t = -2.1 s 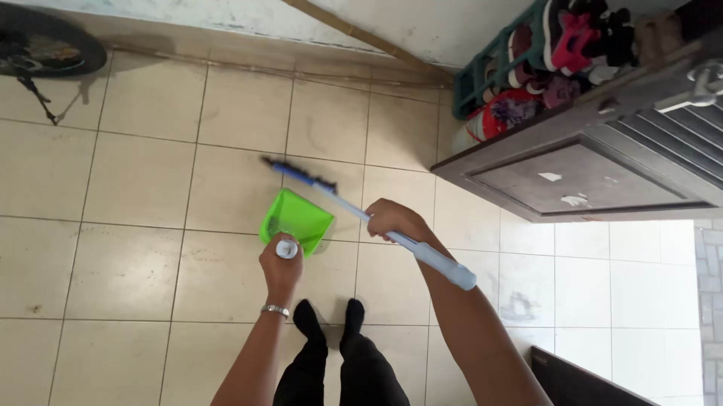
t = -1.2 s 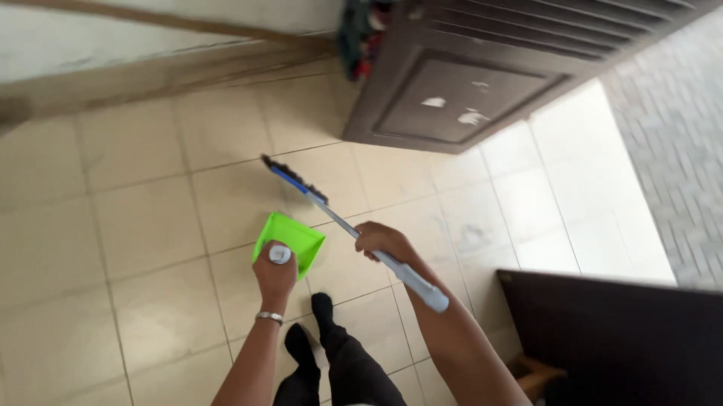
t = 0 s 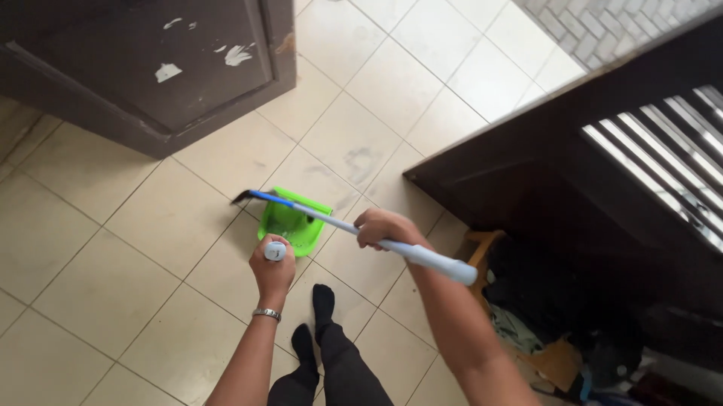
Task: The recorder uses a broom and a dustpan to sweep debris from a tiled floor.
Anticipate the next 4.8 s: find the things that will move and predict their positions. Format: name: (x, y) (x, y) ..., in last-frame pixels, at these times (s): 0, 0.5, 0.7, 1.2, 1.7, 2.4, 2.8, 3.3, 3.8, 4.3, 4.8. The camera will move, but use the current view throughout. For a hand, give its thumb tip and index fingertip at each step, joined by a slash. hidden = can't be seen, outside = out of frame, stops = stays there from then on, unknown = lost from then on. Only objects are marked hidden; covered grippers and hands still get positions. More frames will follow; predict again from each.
blue broom with black bristles: (337, 222) (422, 235) (396, 258) (472, 290) (448, 331) (419, 292) (395, 325) (306, 340) (282, 342) (249, 211) (85, 259)
green long-handled dustpan: (294, 224) (324, 260) (331, 259) (376, 270) (401, 296) (351, 319) (336, 331) (253, 384) (251, 379) (183, 294) (128, 275)
left hand: (286, 248)/(287, 248) (330, 299)/(332, 298) (339, 296)/(337, 294) (413, 314)/(413, 312) (425, 335)/(428, 335) (361, 379)/(363, 377) outside outside outside (131, 359)/(134, 357) (46, 327)/(46, 325)
right hand: (364, 242)/(359, 227) (424, 261)/(424, 257) (401, 292)/(401, 293) (483, 323)/(474, 319) (463, 366)/(455, 351) (427, 324)/(423, 313) (423, 348)/(414, 337) (334, 368)/(334, 368) (314, 365)/(316, 359) (272, 230)/(281, 232) (109, 264)/(114, 240)

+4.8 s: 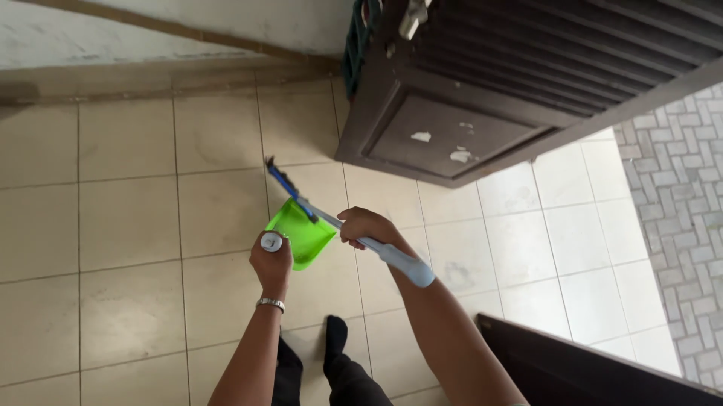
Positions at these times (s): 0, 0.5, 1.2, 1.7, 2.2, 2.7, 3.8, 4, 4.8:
blue broom with black bristles: (329, 219) (316, 137) (317, 87) (305, 73) (326, 35) (327, 50) (346, 104) (350, 99) (355, 162)
green long-handled dustpan: (300, 233) (285, 171) (296, 127) stops
dark brown slatted door with white paint chips: (508, 85) (508, 85) (508, 85) (508, 85) (553, 53) (567, 94) (550, 215) (524, 205) (524, 205)
left hand: (279, 240)/(282, 240) (253, 152)/(255, 151) (285, 91)/(284, 83) (287, 17)/(297, 2) (333, 38)/(342, 38) (337, 52)/(345, 55) (369, 123)/(376, 119) (375, 121)/(384, 114) (331, 99)/(347, 91)
right hand: (346, 238)/(345, 220) (318, 164)/(322, 162) (318, 75)/(309, 85) (317, 59)/(303, 66) (342, 34)/(382, 45) (362, 69)/(380, 91) (406, 180)/(388, 170) (386, 149)/(368, 155) (362, 157)/(360, 161)

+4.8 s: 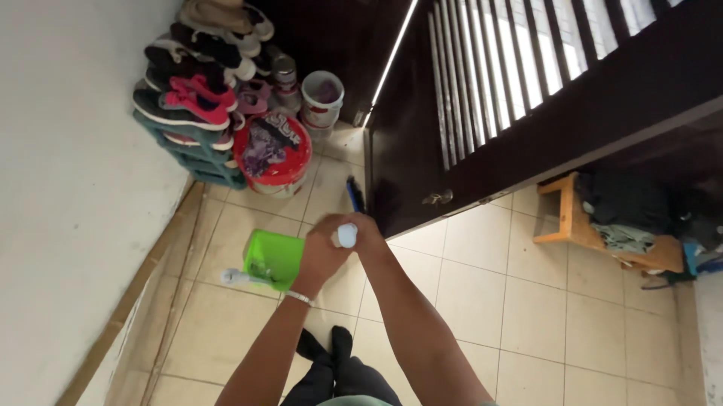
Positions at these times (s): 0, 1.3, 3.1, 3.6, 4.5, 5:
blue broom with black bristles: (350, 222) (348, 191) (331, 193) (351, 213) (290, 224) (290, 237)
green long-handled dustpan: (273, 261) (301, 238) (293, 227) (295, 252) (288, 294) (284, 296)
left hand: (349, 236)/(347, 218) (289, 202)/(295, 195) (295, 223)/(294, 216) (289, 261)/(289, 257) (280, 321)/(275, 315) (279, 321)/(276, 317)
right hand: (349, 214)/(351, 217) (339, 204)/(339, 209) (347, 208)/(349, 208) (352, 234)/(356, 243) (310, 241)/(315, 246) (313, 247)/(323, 245)

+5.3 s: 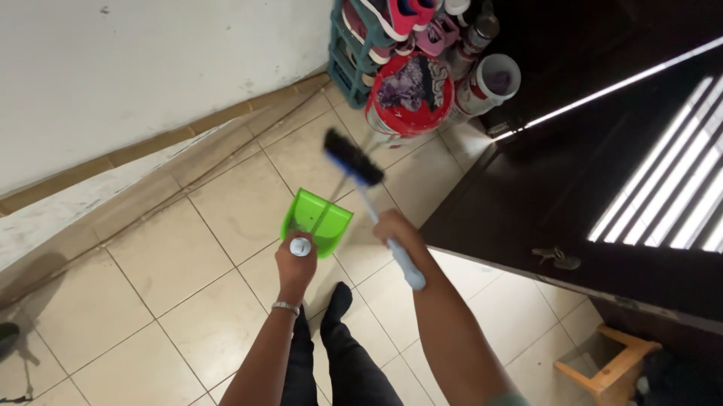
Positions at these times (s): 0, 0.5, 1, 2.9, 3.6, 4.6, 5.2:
blue broom with black bristles: (372, 210) (382, 194) (376, 261) outside outside outside outside
green long-handled dustpan: (316, 223) (319, 233) (317, 258) outside outside outside outside
left hand: (310, 242)/(309, 235) (312, 252)/(311, 246) (323, 276)/(323, 272) outside outside outside outside
right hand: (379, 230)/(384, 240) (393, 225)/(394, 218) (399, 280)/(400, 282) outside outside outside outside

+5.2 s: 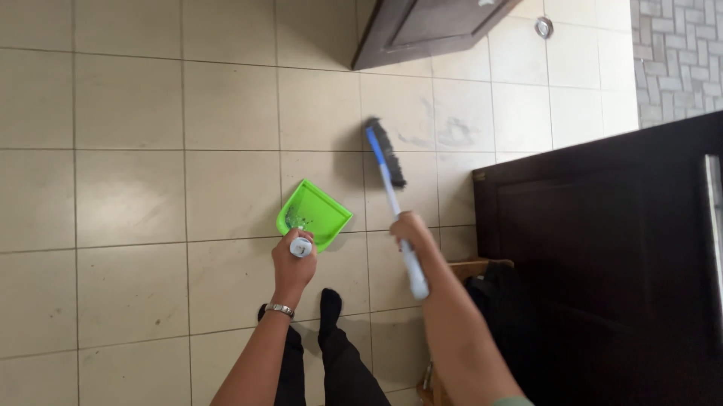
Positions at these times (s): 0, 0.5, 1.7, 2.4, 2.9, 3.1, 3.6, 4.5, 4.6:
blue broom with black bristles: (393, 201) (434, 221) outside (410, 391) (404, 398) outside outside outside outside
green long-handled dustpan: (314, 215) (377, 223) (426, 389) outside outside outside outside outside outside
left hand: (312, 250)/(314, 245) (380, 262)/(383, 256) (410, 396)/(417, 392) outside outside outside outside outside outside
right hand: (395, 233)/(396, 237) (444, 254)/(441, 246) outside (381, 403)/(386, 396) outside outside outside outside outside

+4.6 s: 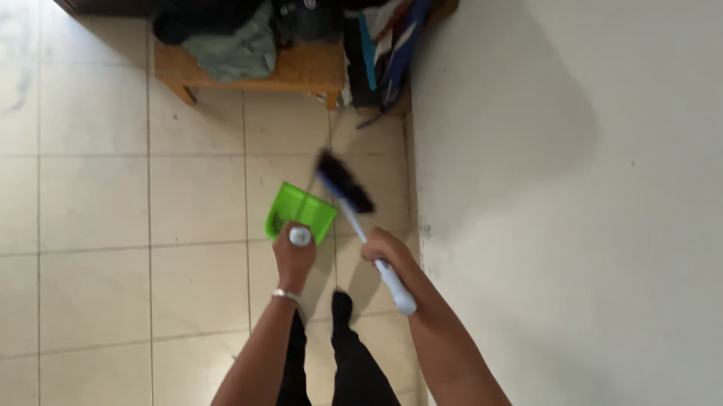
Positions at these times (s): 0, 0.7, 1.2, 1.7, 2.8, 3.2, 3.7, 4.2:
blue broom with black bristles: (359, 230) (269, 220) (211, 320) (129, 228) outside outside outside outside
green long-handled dustpan: (300, 214) (213, 303) (156, 360) (64, 370) outside outside outside outside
left hand: (307, 235)/(307, 227) (208, 342)/(204, 340) (164, 376)/(159, 373) (76, 394)/(68, 392) outside outside outside outside
right hand: (371, 248)/(375, 251) (284, 242)/(292, 243) (238, 320)/(236, 300) (164, 241)/(176, 249) (12, 270)/(21, 271) outside/(2, 335) outside outside

